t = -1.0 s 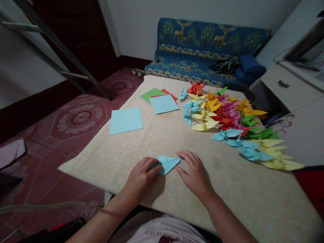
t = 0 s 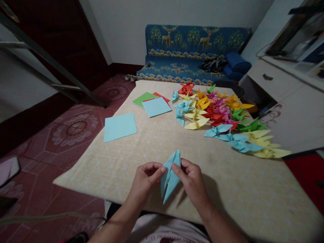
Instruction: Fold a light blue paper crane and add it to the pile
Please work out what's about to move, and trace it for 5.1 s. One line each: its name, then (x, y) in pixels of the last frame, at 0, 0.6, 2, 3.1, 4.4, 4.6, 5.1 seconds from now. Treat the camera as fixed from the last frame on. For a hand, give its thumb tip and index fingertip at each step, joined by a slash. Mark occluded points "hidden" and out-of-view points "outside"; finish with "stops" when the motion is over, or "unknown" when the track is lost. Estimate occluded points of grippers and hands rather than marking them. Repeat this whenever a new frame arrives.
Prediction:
partly folded light blue paper crane: (171, 175) (171, 178) (176, 132) (181, 142) stops
left hand: (168, 170)/(165, 172) (168, 167)/(164, 172) (175, 133)/(173, 134) (179, 148)/(180, 144) (177, 144)/(177, 144) stops
right hand: (172, 164)/(174, 173) (175, 161)/(171, 162) (180, 136)/(182, 134) (186, 139)/(183, 137) (183, 144)/(182, 146) (184, 143)/(183, 146) (186, 143)/(185, 146)

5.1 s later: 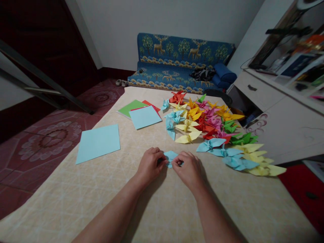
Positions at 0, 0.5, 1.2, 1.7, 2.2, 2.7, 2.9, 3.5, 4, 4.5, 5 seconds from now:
partly folded light blue paper crane: (170, 159) (170, 159) (169, 158) (171, 158) (171, 161) (168, 153) (163, 159) (160, 168) stops
left hand: (167, 161)/(165, 162) (166, 160)/(165, 162) (168, 173)/(170, 168) (170, 165)/(170, 168) (168, 162)/(164, 157) (164, 152)/(163, 152) (164, 153)/(162, 155) (157, 164)/(160, 165) (157, 172)/(157, 172) (156, 169)/(157, 171) (156, 169)/(156, 170)
right hand: (177, 160)/(176, 165) (176, 160)/(176, 165) (177, 161)/(177, 161) (178, 156)/(176, 153) (177, 158)/(180, 161) (166, 160)/(169, 162) (169, 159)/(173, 162) (166, 172)/(162, 169) (165, 171)/(163, 170) (163, 169)/(163, 170) (164, 168)/(164, 169)

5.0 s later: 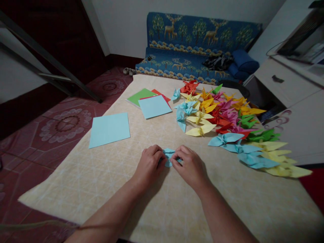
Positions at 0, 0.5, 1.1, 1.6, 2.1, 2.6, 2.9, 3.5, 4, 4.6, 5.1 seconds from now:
left hand: (165, 159)/(165, 160) (165, 159)/(165, 159) (160, 159)/(166, 160) (170, 161)/(166, 146) (169, 161)/(166, 160) (160, 155)/(166, 156) (160, 163)/(169, 162) (165, 166)/(166, 164) (165, 164)/(167, 165) (164, 162)/(164, 164) (164, 163)/(163, 165)
right hand: (173, 159)/(173, 160) (174, 159)/(174, 160) (185, 155)/(179, 147) (175, 160)/(175, 150) (174, 158)/(173, 155) (180, 156)/(174, 161) (179, 166)/(172, 166) (173, 164)/(172, 165) (172, 164)/(172, 166) (173, 162)/(175, 165) (174, 162)/(176, 164)

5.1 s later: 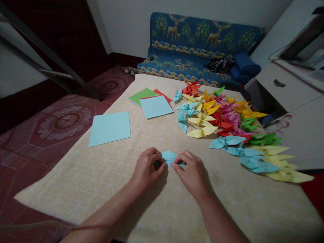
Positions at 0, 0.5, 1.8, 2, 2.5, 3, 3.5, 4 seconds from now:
partly folded light blue paper crane: (169, 159) (172, 159) (169, 155) (168, 161) (168, 165) (166, 163) stops
left hand: (165, 164)/(164, 166) (161, 165)/(169, 165) (170, 151)/(165, 152) (167, 156)/(166, 157) (164, 176)/(167, 168) (162, 169)/(165, 170) (161, 168)/(163, 169) (163, 167)/(163, 169)
right hand: (174, 164)/(177, 165) (183, 161)/(180, 154) (183, 163)/(181, 150) (181, 164)/(173, 160) (173, 171)/(170, 168) (171, 168)/(170, 169) (172, 165)/(173, 170) (172, 165)/(173, 169)

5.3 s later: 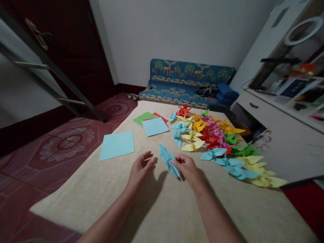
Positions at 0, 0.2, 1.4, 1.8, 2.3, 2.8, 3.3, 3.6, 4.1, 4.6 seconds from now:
partly folded light blue paper crane: (169, 161) (173, 156) (175, 159) (176, 159) (175, 159) (173, 157) (174, 155) (175, 156) (177, 150) (180, 149)
left hand: (156, 157)/(153, 152) (172, 153)/(173, 156) (175, 155)/(170, 153) (176, 155)/(172, 153) (176, 155)/(175, 157) (174, 153)/(173, 155) (173, 153)/(173, 154) (174, 155)/(173, 156) (176, 158)/(178, 157) (178, 162)/(184, 157)
right hand: (172, 160)/(175, 163) (174, 156)/(177, 161) (177, 156)/(181, 155) (178, 155)/(180, 154) (178, 156)/(183, 148) (176, 157)/(179, 155) (176, 157)/(178, 161) (177, 157)/(178, 159) (178, 158)/(177, 158) (180, 155)/(180, 157)

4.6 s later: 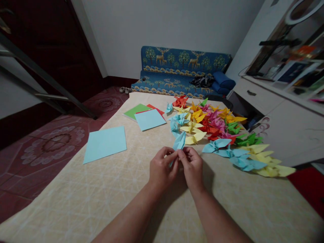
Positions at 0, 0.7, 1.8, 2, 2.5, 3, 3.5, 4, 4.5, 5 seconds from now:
partly folded light blue paper crane: (179, 144) (176, 147) (175, 153) (175, 154) (175, 158) (175, 158) (171, 155) (174, 156) (175, 157) (177, 157)
left hand: (178, 159)/(184, 152) (179, 154)/(176, 149) (174, 151)/(173, 153) (174, 151)/(169, 149) (177, 154)/(175, 160) (177, 153)/(178, 159) (171, 150)/(174, 154) (178, 156)/(178, 156) (178, 154)/(177, 162) (179, 156)/(175, 148)
right hand: (179, 150)/(180, 153) (179, 151)/(179, 153) (179, 151)/(180, 155) (178, 151)/(178, 153) (177, 151)/(179, 158) (179, 151)/(183, 163) (175, 154)/(175, 157) (175, 155)/(179, 161) (178, 152)/(181, 164) (180, 150)/(182, 162)

